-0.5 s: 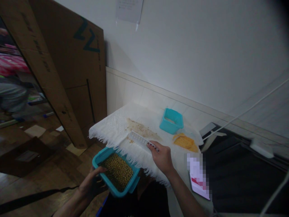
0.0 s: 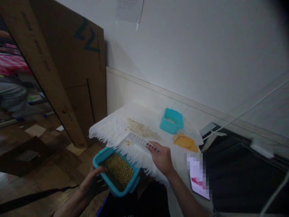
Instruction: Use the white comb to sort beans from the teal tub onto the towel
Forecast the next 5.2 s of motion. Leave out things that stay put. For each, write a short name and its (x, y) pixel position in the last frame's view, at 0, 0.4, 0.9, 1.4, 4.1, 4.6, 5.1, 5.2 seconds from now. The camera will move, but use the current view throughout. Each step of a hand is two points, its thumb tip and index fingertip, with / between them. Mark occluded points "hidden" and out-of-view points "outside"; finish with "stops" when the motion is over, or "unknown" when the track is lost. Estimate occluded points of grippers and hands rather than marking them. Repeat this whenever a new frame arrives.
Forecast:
white slotted comb: (142, 142) (142, 144) (140, 147) (143, 152) (152, 140) (156, 138) (145, 133) (148, 133)
right hand: (149, 145)/(145, 145) (149, 146)/(144, 146) (147, 148)/(143, 148) (151, 154)/(146, 154) (157, 138)/(155, 140) (161, 134)/(161, 137) (150, 133)/(149, 134) (152, 133)/(150, 134)

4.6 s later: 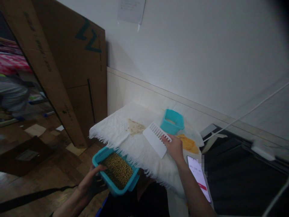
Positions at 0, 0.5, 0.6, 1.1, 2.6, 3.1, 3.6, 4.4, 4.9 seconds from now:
white slotted comb: (157, 139) (146, 134) (149, 134) (142, 135) (146, 137) (146, 142) (147, 144) (143, 144) (143, 145)
right hand: (161, 135)/(161, 138) (151, 134)/(149, 135) (152, 134)/(151, 135) (148, 136)/(145, 137) (150, 141)/(148, 141) (152, 143)/(149, 144) (152, 145)/(150, 145) (148, 145)/(145, 145) (148, 146)/(145, 146)

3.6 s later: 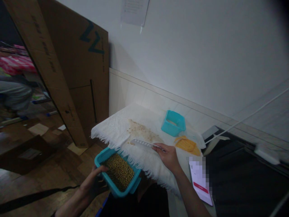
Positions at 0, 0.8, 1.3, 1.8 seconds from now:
white slotted comb: (148, 145) (145, 145) (145, 146) (143, 150)
right hand: (153, 146)/(151, 146) (149, 145)/(146, 146) (149, 146)/(146, 147) (148, 151)/(144, 151)

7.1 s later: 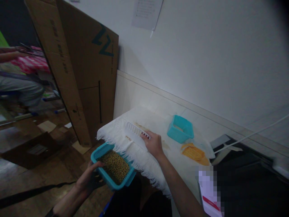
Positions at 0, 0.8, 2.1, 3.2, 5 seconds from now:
white slotted comb: (137, 134) (138, 136) (140, 135) (131, 137) (133, 134)
right hand: (141, 135)/(139, 135) (143, 136)/(142, 135) (146, 133)/(145, 134) (136, 142)/(133, 141) (138, 137)/(135, 136)

